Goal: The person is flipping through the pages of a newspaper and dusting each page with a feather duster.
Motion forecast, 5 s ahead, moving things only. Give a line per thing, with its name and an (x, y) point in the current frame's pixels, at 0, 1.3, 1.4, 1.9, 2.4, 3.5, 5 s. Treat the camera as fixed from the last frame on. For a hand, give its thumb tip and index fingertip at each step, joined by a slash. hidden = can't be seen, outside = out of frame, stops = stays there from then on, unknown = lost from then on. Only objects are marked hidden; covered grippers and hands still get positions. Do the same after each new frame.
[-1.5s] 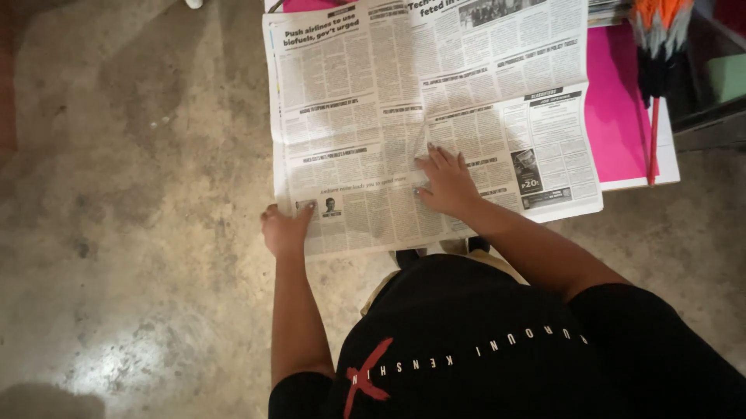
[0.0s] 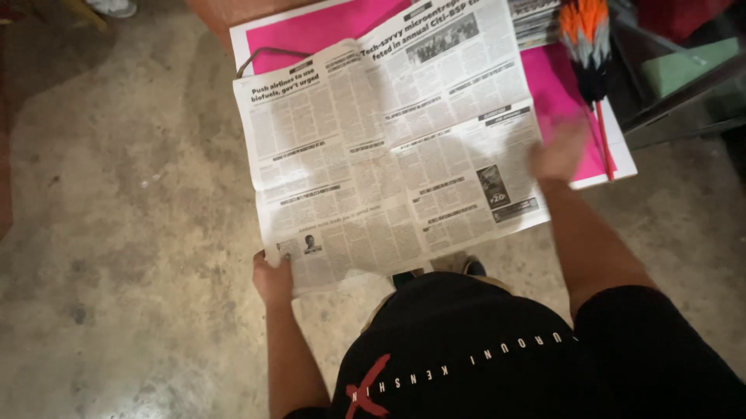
open newspaper: (387, 149) (378, 162) stops
multicolored feather duster: (589, 58) (505, 189) (514, 170) (462, 137) (456, 69) (359, 232) (265, 177)
left hand: (286, 257)/(267, 253) (436, 263)/(416, 225) (433, 263)/(417, 224) (432, 269)/(420, 225) (430, 274)/(416, 229) (365, 310)/(359, 305) (282, 249)/(273, 243)
right hand: (539, 142)/(569, 115) (567, 251)/(553, 225) (568, 243)/(562, 220) (519, 198)/(509, 174) (519, 137)/(504, 113) (412, 237)/(384, 221) (407, 252)/(385, 240)

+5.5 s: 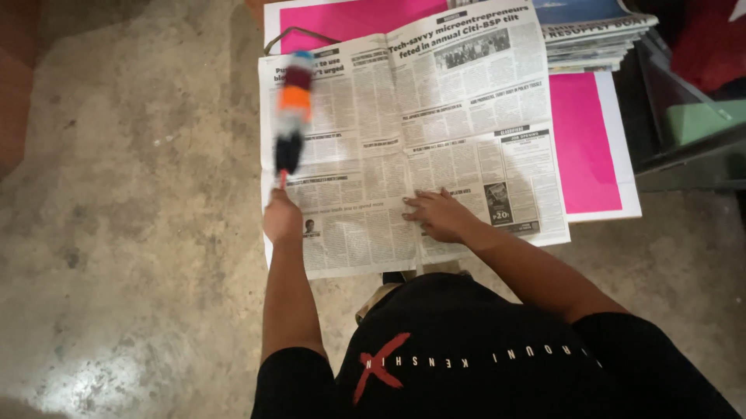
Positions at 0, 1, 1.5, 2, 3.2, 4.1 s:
open newspaper: (403, 147) (403, 147) (403, 147) (410, 141) (421, 142) (425, 144)
multicolored feather duster: (290, 126) (585, 50) (621, 59) (624, 67) stops
left hand: (282, 194)/(284, 195) (478, 249)/(483, 216) (469, 242)/(471, 233) (471, 243)/(474, 235) (384, 227)/(375, 223) (371, 256)/(370, 249)
right hand: (424, 227)/(405, 219) (578, 163)/(579, 138) (585, 175)/(594, 153) (556, 185)/(563, 178) (454, 177)/(450, 157) (422, 183)/(418, 155)

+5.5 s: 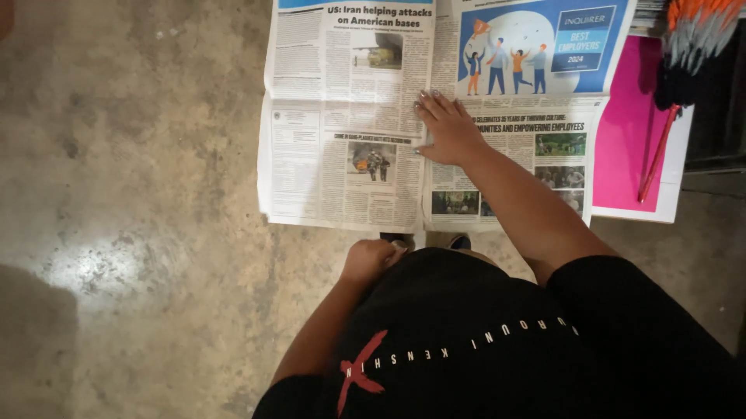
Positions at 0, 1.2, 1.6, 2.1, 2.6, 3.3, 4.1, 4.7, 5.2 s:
multicolored feather duster: (690, 51) (499, 166) (566, 176) (567, 158) (521, 105) (569, 9) (310, 140) (271, 208) (240, 183)
left hand: (401, 256)/(393, 255) (433, 230)/(427, 181) (431, 230)/(423, 182) (426, 228)/(420, 181) (423, 227)/(418, 178) (426, 227)/(418, 177) (372, 203)/(372, 204) (290, 268)/(289, 267) (255, 249)/(256, 248)
right hand: (419, 151)/(416, 103) (527, 246)/(521, 223) (570, 265)/(575, 246) (569, 248)/(573, 229) (544, 192)/(548, 163) (580, 123)/(586, 91) (400, 210)/(386, 179) (392, 192)/(378, 175) (396, 194)/(382, 181)

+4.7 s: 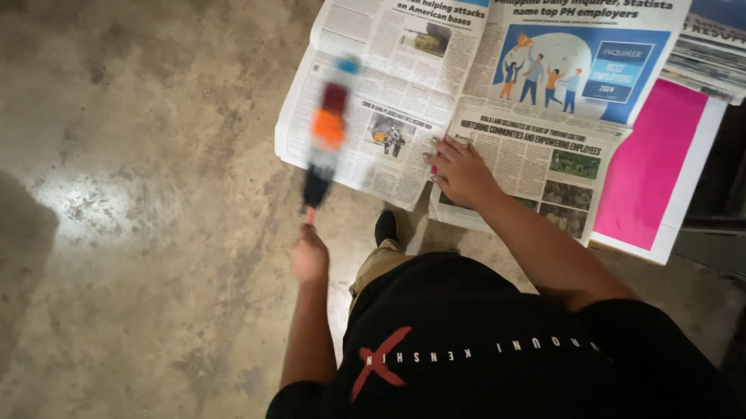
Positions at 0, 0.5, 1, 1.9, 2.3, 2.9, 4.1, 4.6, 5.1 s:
multicolored feather duster: (323, 161) (300, 127) (380, 51) outside (527, 104) (732, 130) (738, 136) stops
left hand: (312, 229)/(310, 229) (284, 201)/(284, 201) (330, 114)/(324, 112) (385, 113)/(386, 111) (477, 214)/(488, 197) (470, 237)/(495, 205) (470, 241)/(493, 209) (469, 241)/(489, 208) (484, 251)/(499, 194)
right hand: (436, 180)/(427, 160) (439, 184)/(428, 168) (437, 191)/(429, 178) (438, 184)/(437, 159) (510, 218)/(508, 205) (639, 244)/(679, 214) (597, 214)/(606, 210) (598, 213)/(605, 213) (600, 193)/(599, 191)

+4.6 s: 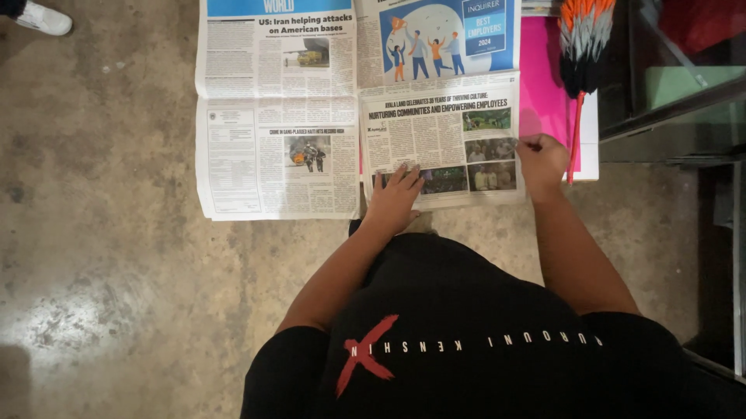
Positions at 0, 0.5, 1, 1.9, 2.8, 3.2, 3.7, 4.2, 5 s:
open newspaper: (358, 95) (353, 94) (350, 84) (372, 87) (370, 76) (368, 91) (342, 93) stops
multicolored feather duster: (583, 43) (583, 43) (583, 43) (583, 43) (583, 43) (583, 43) (582, 33) (586, 37) (450, 150)
left hand: (417, 216)/(421, 179) (431, 219)/(422, 163) (342, 176)/(333, 150) (256, 190)/(251, 186) (249, 162)/(207, 154) (229, 171)/(223, 175) (333, 189)/(317, 153) (376, 206)/(389, 178) (365, 211)/(375, 178)
right hand: (518, 144)/(523, 141) (510, 126)/(510, 124) (397, 104)/(392, 96) (367, 155)/(354, 120) (512, 128)/(527, 117) (510, 133)/(518, 129) (573, 132)/(603, 129) (536, 158)/(539, 151) (484, 245)/(485, 222)

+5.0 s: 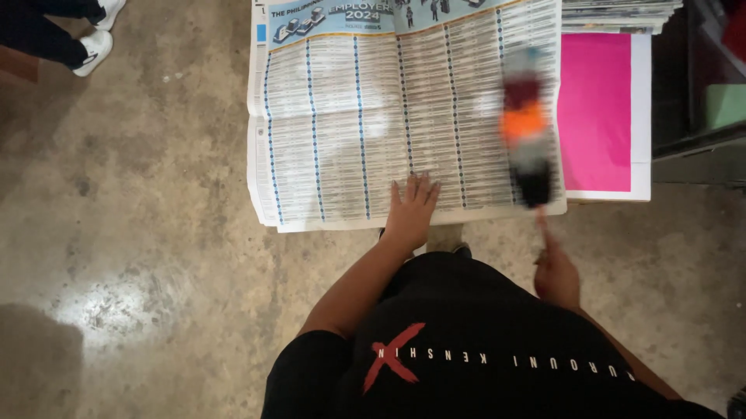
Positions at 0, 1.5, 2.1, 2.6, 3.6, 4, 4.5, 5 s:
open newspaper: (404, 107) (404, 107) (404, 107) (404, 107) (404, 107) (404, 107) (404, 107) (433, 96)
multicolored feather duster: (529, 157) (411, 57) (374, 181) (346, 186) (384, 30) (576, 28) (664, 12) (665, 19)
left hand: (424, 217)/(435, 184) (449, 155)/(449, 147) (352, 261)/(348, 255) (313, 264)/(311, 256) (390, 149)/(394, 135) (488, 205)/(503, 178) (490, 209)/(493, 202) (493, 204)/(491, 203)
right hand: (545, 257)/(546, 234) (463, 161)/(465, 129) (422, 163)/(410, 147) (427, 178)/(407, 161) (420, 184)/(422, 157) (575, 160)/(565, 153) (633, 142)/(661, 119) (589, 153)/(593, 151)

